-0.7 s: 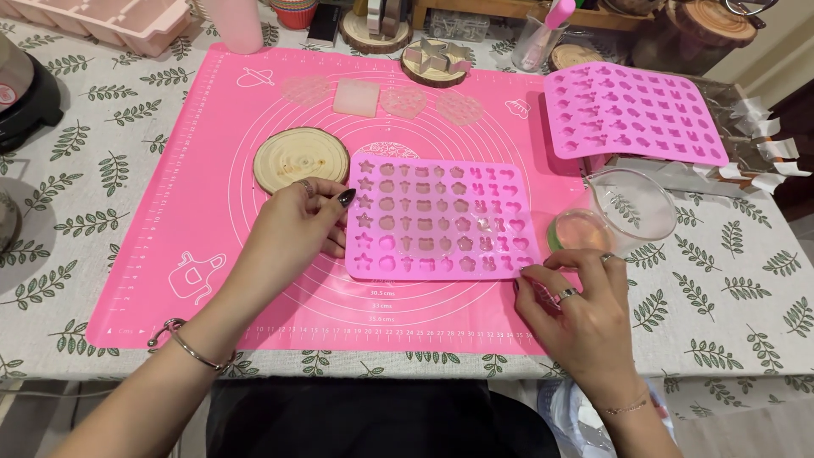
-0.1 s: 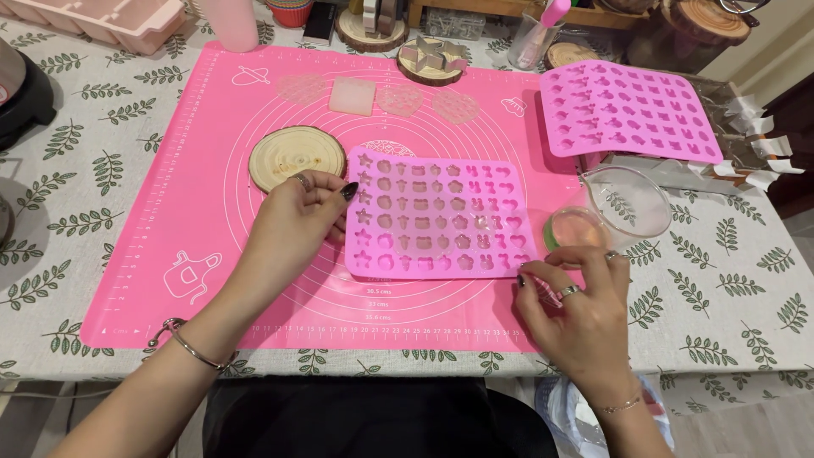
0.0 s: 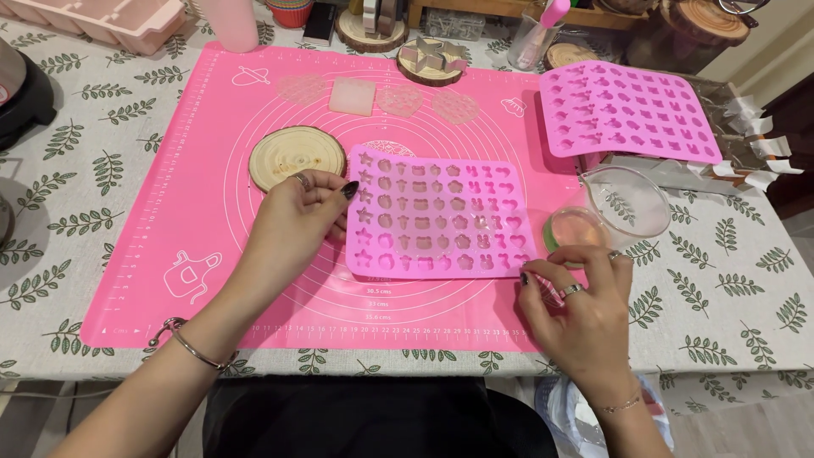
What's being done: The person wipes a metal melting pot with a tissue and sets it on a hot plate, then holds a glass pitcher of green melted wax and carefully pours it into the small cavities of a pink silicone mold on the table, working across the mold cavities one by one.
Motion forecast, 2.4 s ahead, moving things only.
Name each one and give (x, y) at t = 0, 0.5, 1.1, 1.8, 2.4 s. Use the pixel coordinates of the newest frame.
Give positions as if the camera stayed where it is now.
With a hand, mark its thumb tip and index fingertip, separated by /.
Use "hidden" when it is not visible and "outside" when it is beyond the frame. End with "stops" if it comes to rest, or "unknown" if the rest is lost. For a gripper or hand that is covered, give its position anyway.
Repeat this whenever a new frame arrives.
left hand: (343, 194)/(346, 192) (341, 192)/(347, 190) (339, 192)/(346, 192) (336, 245)/(330, 225) (342, 251)/(330, 227)

